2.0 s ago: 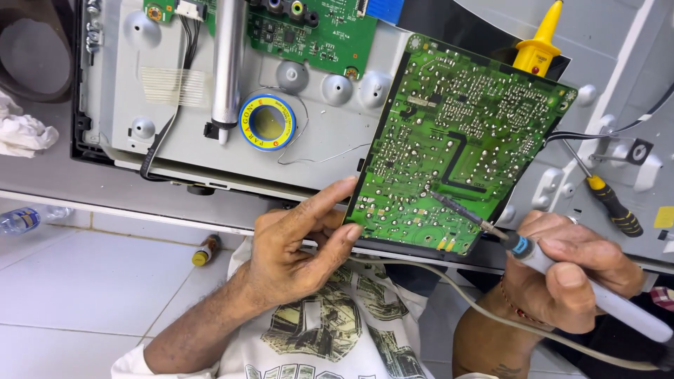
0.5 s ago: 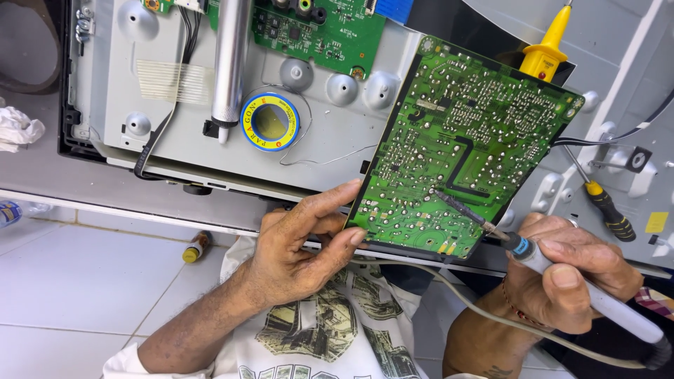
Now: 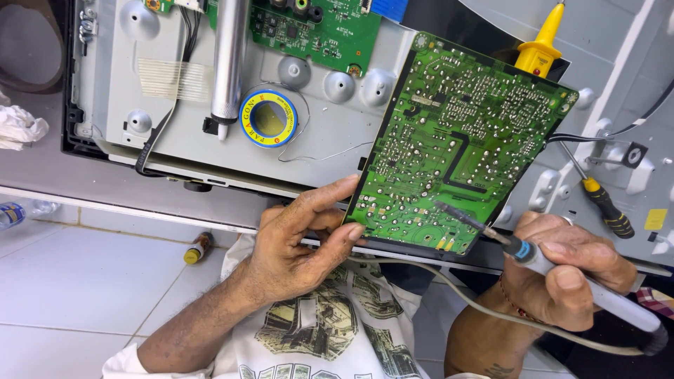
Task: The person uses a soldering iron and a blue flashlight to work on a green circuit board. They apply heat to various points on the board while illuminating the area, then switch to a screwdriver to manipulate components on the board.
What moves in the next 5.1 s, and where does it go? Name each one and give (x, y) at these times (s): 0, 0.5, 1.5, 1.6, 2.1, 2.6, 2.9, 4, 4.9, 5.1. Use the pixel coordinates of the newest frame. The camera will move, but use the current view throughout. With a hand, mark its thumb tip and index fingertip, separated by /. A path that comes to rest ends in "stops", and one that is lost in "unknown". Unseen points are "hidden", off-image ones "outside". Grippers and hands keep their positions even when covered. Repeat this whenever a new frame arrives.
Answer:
grey-handled soldering iron: (541, 261) (534, 258) (536, 259) (536, 259) (536, 259) (533, 257) (534, 258) (536, 247) (545, 248) (550, 242)
right hand: (559, 269)/(547, 250) (555, 266)/(545, 248) (557, 267)/(548, 249) (557, 267)/(548, 248) (557, 266)/(547, 250) (553, 265)/(546, 249) (552, 267)/(547, 250) (555, 256)/(549, 239) (565, 255)/(557, 237) (569, 248)/(559, 228)

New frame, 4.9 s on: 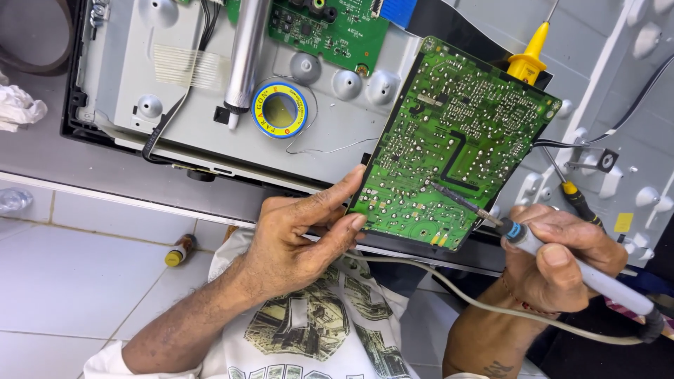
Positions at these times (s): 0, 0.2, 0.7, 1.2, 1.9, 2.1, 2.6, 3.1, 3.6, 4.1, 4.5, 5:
green circuit board: (451, 145) (451, 147) (449, 147) (449, 148) (449, 147) (449, 147) (450, 147) (449, 147) (449, 151) (452, 159) stops
grey-handled soldering iron: (531, 242) (536, 237) (542, 224) (547, 218) (553, 224) (548, 220) (547, 222) (553, 209) (558, 270) (480, 295) (454, 304) (446, 305)
left hand: (359, 224)/(360, 171) (359, 223)/(359, 171) (359, 222)/(359, 171) (358, 222)/(360, 171) (359, 223)/(359, 171) (359, 223)/(360, 171) (358, 223)/(361, 172) (358, 223)/(358, 173) (359, 227)/(360, 171) (363, 229)/(366, 176) (361, 233)/(366, 179) (367, 235)/(368, 195)
right hand: (549, 248)/(542, 232) (553, 242)/(544, 224) (562, 232)/(550, 211) (569, 219)/(560, 204) (574, 227)/(562, 211) (568, 224)/(557, 208) (566, 227)/(552, 208) (574, 209)/(558, 191) (576, 286)/(572, 267) (481, 313)/(493, 292) (451, 321)/(462, 304) (439, 319)/(452, 305)

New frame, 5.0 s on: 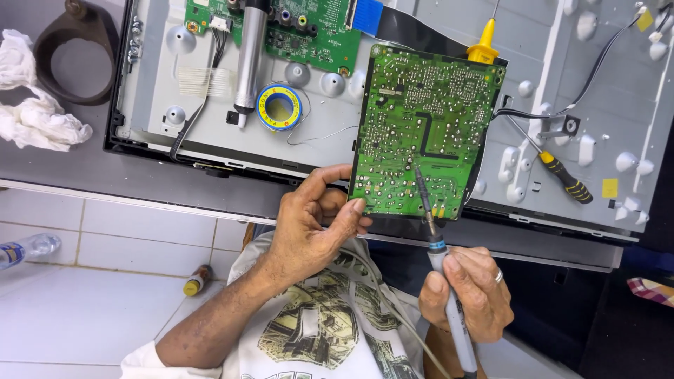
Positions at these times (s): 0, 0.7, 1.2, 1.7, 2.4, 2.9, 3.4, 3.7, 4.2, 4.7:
green circuit board: (423, 133) (423, 132) (422, 133) (423, 133) (421, 134) (419, 133) (417, 131) (410, 128) stops
grey-handled soldering iron: (440, 262) (432, 258) (429, 258) (412, 259) (408, 259) (403, 257) (400, 256) (439, 274) (538, 186) (519, 155)
right hand: (436, 275)/(446, 262) (429, 271)/(440, 257) (424, 269)/(434, 255) (403, 267)/(415, 258) (400, 268)/(413, 259) (392, 264)/(406, 255) (389, 264)/(400, 254) (431, 284)/(440, 275) (559, 190)/(558, 178) (541, 151)/(531, 136)

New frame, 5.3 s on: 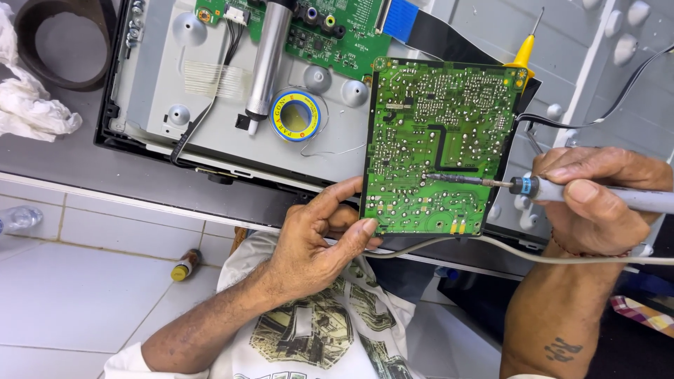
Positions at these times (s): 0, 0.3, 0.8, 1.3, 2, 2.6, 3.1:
grey-handled soldering iron: (551, 191) (551, 179) (556, 166) (554, 151) (555, 155) (556, 158) (588, 169)
right hand: (575, 190)/(562, 172) (579, 179)/(562, 161) (586, 158)/(567, 146) (582, 135)/(563, 125) (584, 138)/(563, 127) (581, 142)/(565, 132) (635, 172)/(605, 156)

